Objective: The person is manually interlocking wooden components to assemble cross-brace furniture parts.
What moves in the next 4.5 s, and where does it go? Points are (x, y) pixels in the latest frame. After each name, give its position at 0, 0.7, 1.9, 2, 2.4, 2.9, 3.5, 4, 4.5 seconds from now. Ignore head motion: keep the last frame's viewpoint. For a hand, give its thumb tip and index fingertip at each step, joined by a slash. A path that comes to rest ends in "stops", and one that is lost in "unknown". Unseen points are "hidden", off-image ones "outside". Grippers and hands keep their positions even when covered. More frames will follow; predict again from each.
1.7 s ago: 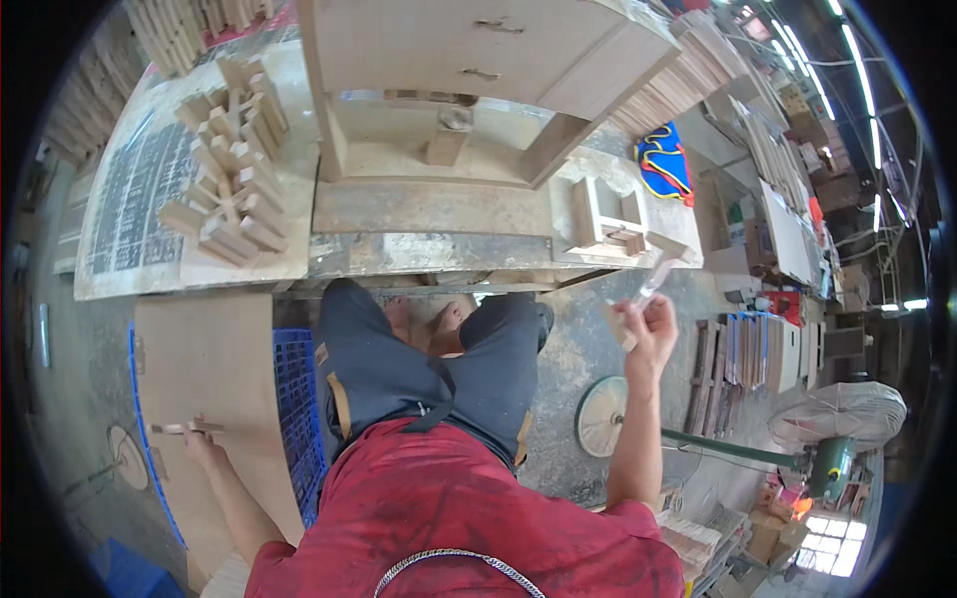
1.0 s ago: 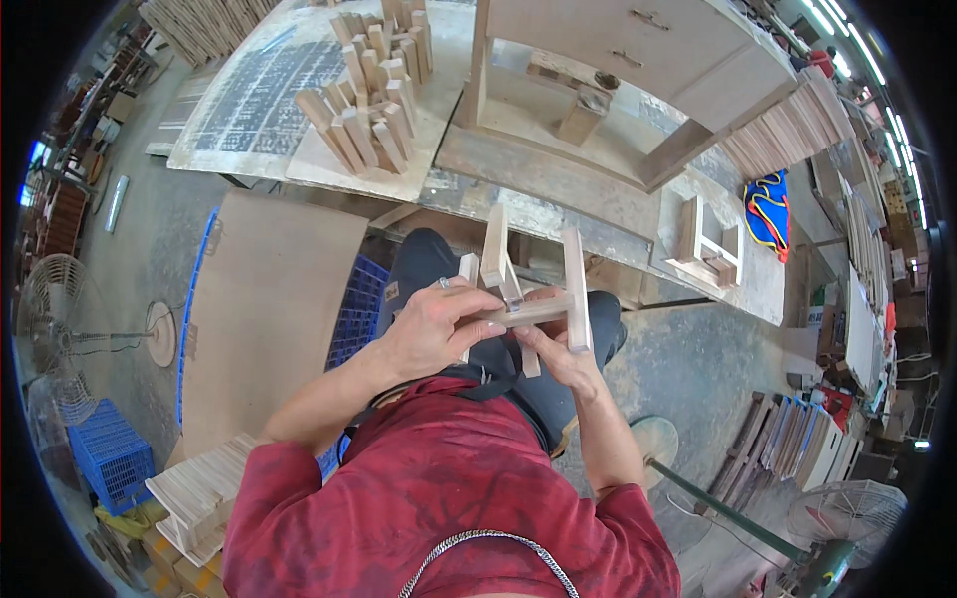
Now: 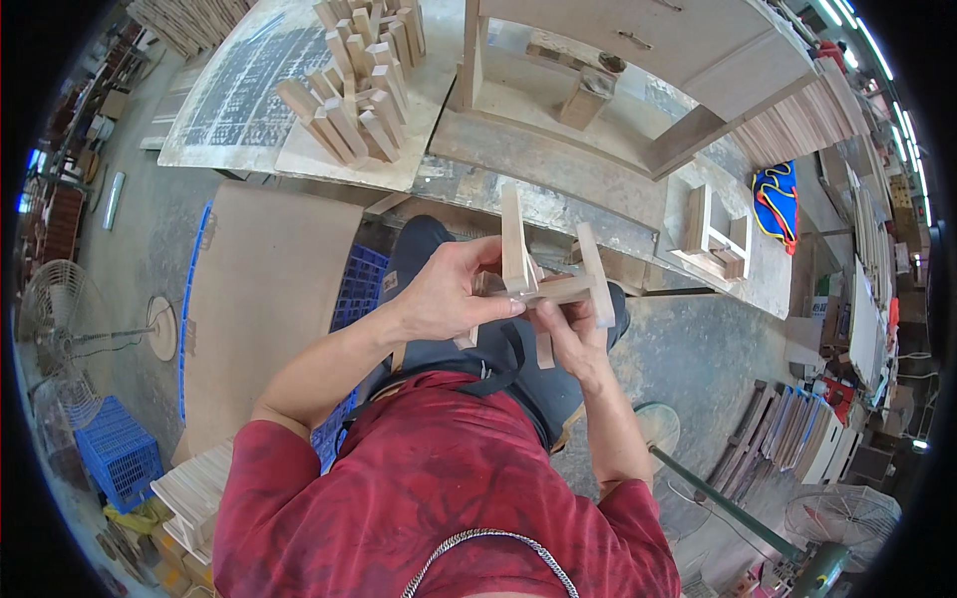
H-shaped wooden brace piece: (522, 274) (524, 258) (384, 117) (371, 47) (339, 41) (334, 41) (341, 43) (357, 71) (369, 77)
H-shaped wooden brace piece: (558, 289) (545, 255) (447, 101) (413, 40) (368, 32) (362, 29) (368, 31) (382, 60) (396, 69)
left hand: (522, 304)/(531, 269) (511, 286)/(518, 275) (338, 173)/(319, 151) (311, 160)/(261, 134) (384, 146)/(332, 120) (380, 148)/(335, 121) (380, 150)/(335, 120) (383, 153)/(338, 125) (326, 132)/(325, 116)
right hand: (535, 306)/(538, 292) (546, 265)/(550, 264) (487, 52)/(482, 38) (464, 0)/outside outside outside outside (405, 16)/(399, 15) (429, 36)/(428, 33)

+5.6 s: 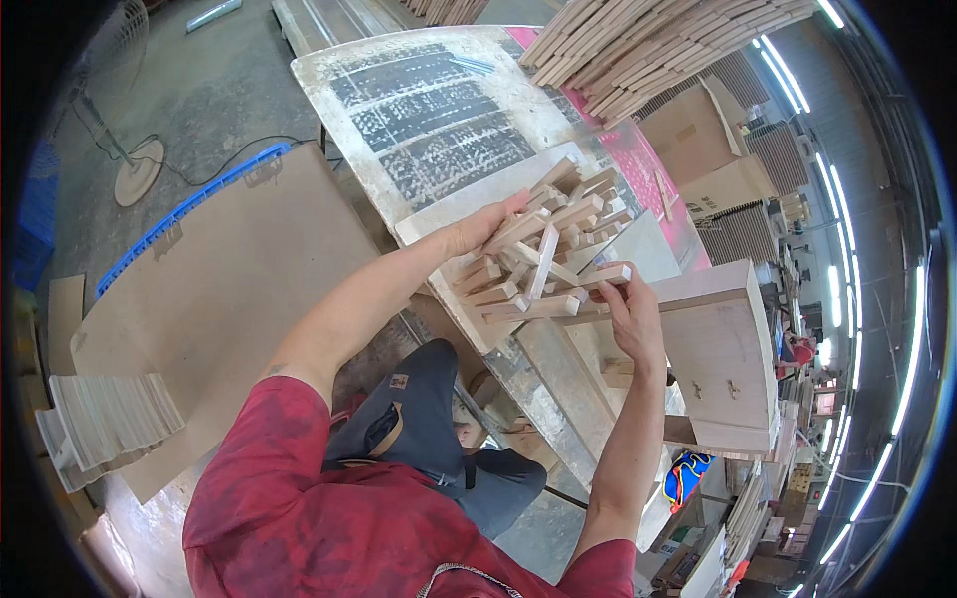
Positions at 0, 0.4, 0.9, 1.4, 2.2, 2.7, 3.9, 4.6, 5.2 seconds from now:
H-shaped wooden brace piece: (558, 269) (555, 271) (548, 274) (536, 278) hidden hidden hidden hidden hidden
nested stack of wooden cross-braces: (505, 275) (505, 275) (505, 275) (505, 275) (515, 269) (526, 276) (457, 241) (434, 229) (523, 70)
nested stack of wooden cross-braces: (583, 205) (583, 205) (583, 205) (583, 205) (583, 205) (583, 205) (583, 205) (590, 210) (569, 242)
left hand: (526, 192)/(543, 225) (513, 210)/(533, 206) (542, 205)/(550, 198) (527, 212)/(529, 196) (513, 308)/(485, 241) (513, 316)/(502, 250) (437, 291)/(424, 226) (407, 277)/(407, 218) (470, 124)/(483, 67)
right hand: (606, 285)/(603, 274) (599, 281)/(595, 275) (585, 278)/(589, 284) (588, 264)/(573, 290) (516, 269)/(525, 271) (549, 262)/(549, 265) (542, 282)/(575, 273) (540, 244)/(587, 233) (514, 272)/(558, 254)

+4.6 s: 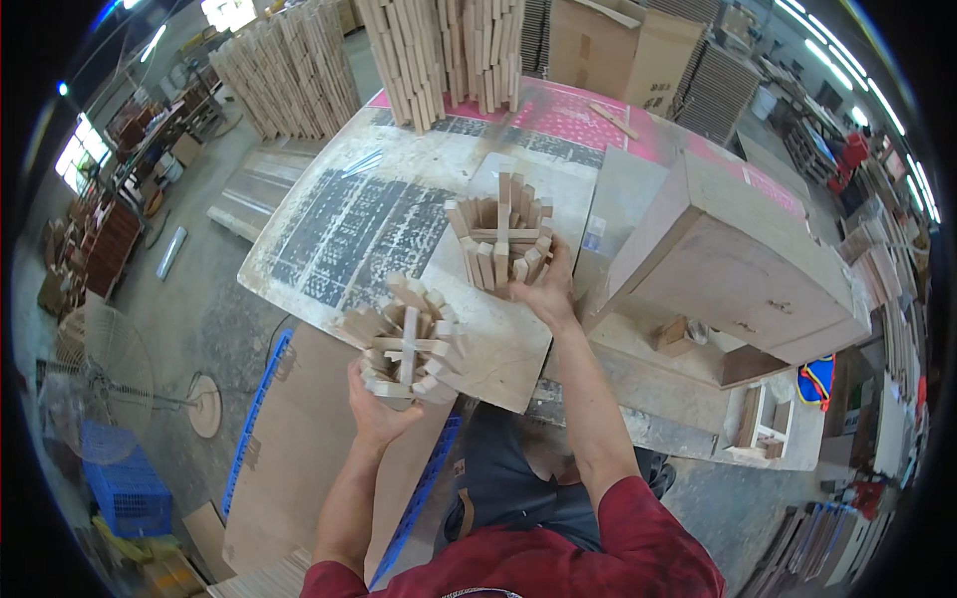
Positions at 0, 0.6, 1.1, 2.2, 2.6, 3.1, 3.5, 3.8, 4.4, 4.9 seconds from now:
nested stack of wooden cross-braces: (407, 344) (329, 194) (425, 242) (453, 261) (482, 254) (467, 255) (414, 259) (397, 265) (439, 259) (507, 252)
nested stack of wooden cross-braces: (502, 236) (492, 291) (509, 318) (503, 325) (509, 330) (499, 328) (498, 326) (495, 318) (497, 337) (462, 334)
left hand: (414, 395)/(378, 353) (328, 279)/(300, 228) (385, 317)/(386, 256) (399, 298)/(408, 240) (404, 304)/(416, 250) (401, 293)/(407, 246) (385, 292)/(403, 251) (387, 337)/(406, 291) (417, 310)/(427, 260) (435, 305)/(456, 260)
right hand: (512, 280)/(550, 232) (500, 327)/(530, 279) (497, 335)/(525, 285) (493, 349)/(523, 294) (498, 345)/(520, 294) (497, 347)/(520, 295) (492, 352)/(520, 292) (487, 359)/(521, 293) (492, 369)/(534, 284) (494, 351)/(544, 263)

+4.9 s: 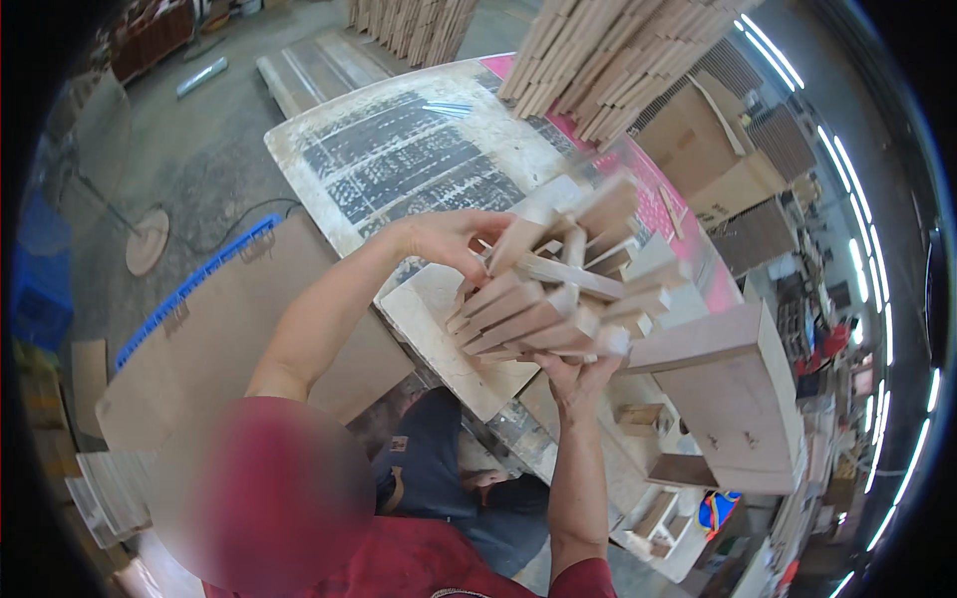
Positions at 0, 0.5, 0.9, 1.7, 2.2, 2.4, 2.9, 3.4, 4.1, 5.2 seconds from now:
nested stack of wooden cross-braces: (568, 277) (592, 290) (595, 287) (613, 289) (604, 278) (602, 280) (588, 261) (566, 272) (559, 256) (595, 289)
left hand: (482, 286)/(518, 255) (509, 266)/(531, 240) (499, 245)/(527, 240) (530, 238)/(534, 249) (514, 247)/(524, 247) (519, 247)/(527, 248) (528, 282)/(534, 177) (490, 266)/(502, 210) (465, 253)/(465, 253) (496, 242)/(508, 247)
right hand: (524, 360)/(595, 305) (571, 369)/(619, 328) (578, 362)/(631, 319) (597, 355)/(651, 317) (595, 349)/(652, 312) (586, 346)/(645, 306) (544, 346)/(596, 295) (516, 345)/(586, 291) (493, 354)/(568, 308) (513, 363)/(554, 327)

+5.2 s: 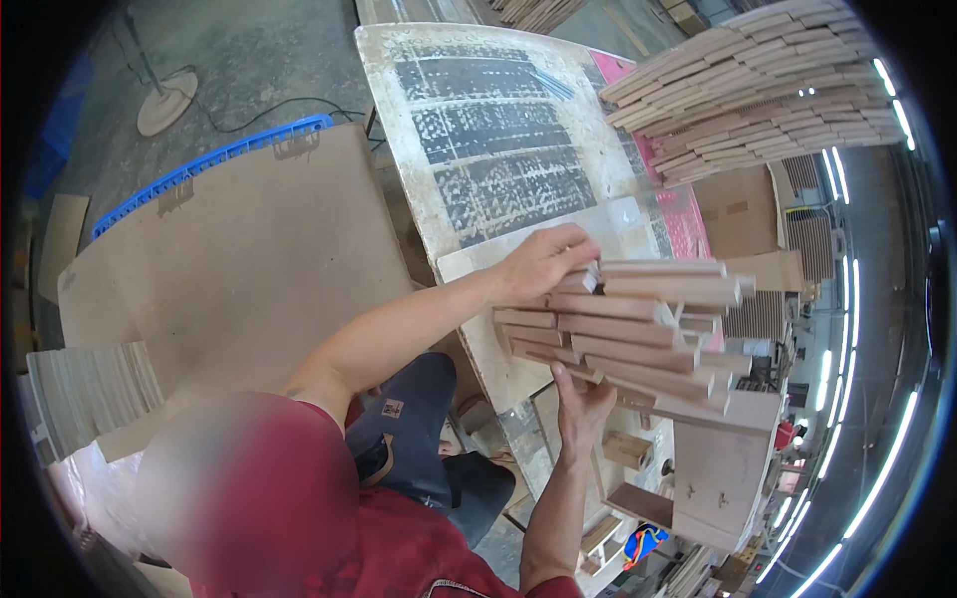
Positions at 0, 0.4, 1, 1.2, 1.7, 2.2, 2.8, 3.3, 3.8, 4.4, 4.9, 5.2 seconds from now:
nested stack of wooden cross-braces: (658, 332) (676, 337) (671, 337) (659, 331) (619, 259) (550, 170) (542, 164) (552, 180) (588, 208) (611, 212) (603, 203) (594, 195)
nested stack of wooden cross-braces: (541, 326) (548, 329) (542, 321) (547, 317) (536, 311) (486, 271) (498, 282) (510, 294) (540, 318) (557, 309) (543, 311) (538, 312)
left hand: (592, 252)/(594, 258) (603, 275)/(600, 272) (607, 264)/(601, 265) (607, 250)/(595, 257) (552, 331)/(538, 235) (498, 162)/(508, 163) (483, 200)/(502, 180) (476, 194)/(477, 163) (567, 273)/(552, 150) (565, 316)/(575, 215) (565, 303)/(573, 212) (567, 307)/(580, 204)
right hand: (553, 368)/(597, 345) (563, 381)/(608, 360) (564, 374)/(599, 354) (554, 364)/(573, 351) (507, 335)/(589, 322) (462, 347)/(539, 325) (475, 331)/(565, 318) (487, 352)/(551, 333) (535, 351)/(574, 339) (543, 347)/(580, 330) (567, 352)/(601, 329) (566, 342)/(597, 331)

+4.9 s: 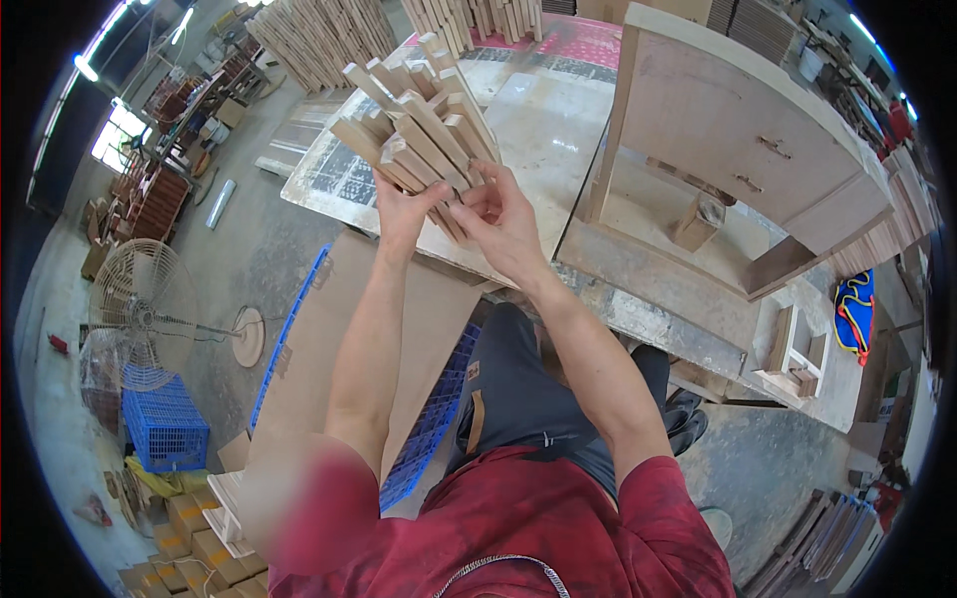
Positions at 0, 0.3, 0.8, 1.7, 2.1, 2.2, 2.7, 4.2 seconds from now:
nested stack of wooden cross-braces: (414, 120) (405, 123) (402, 122) (414, 122) (419, 124) (435, 122) (470, 119) (474, 56)
nested stack of wooden cross-braces: (461, 202) (461, 206) (459, 205) (463, 201) (460, 198) (469, 200) (477, 205) (499, 136)
left hand: (448, 183)/(399, 145) (437, 185)/(381, 142) (434, 175)/(387, 139) (455, 181)/(401, 141) (459, 185)/(397, 151) (458, 188)/(393, 149) (413, 177)/(402, 150) (482, 164)/(439, 133)
right hand: (462, 204)/(478, 168) (489, 200)/(505, 171) (468, 212)/(494, 181) (460, 212)/(498, 172) (451, 220)/(509, 137) (462, 224)/(520, 137) (505, 144)/(522, 110) (504, 300)/(518, 259)

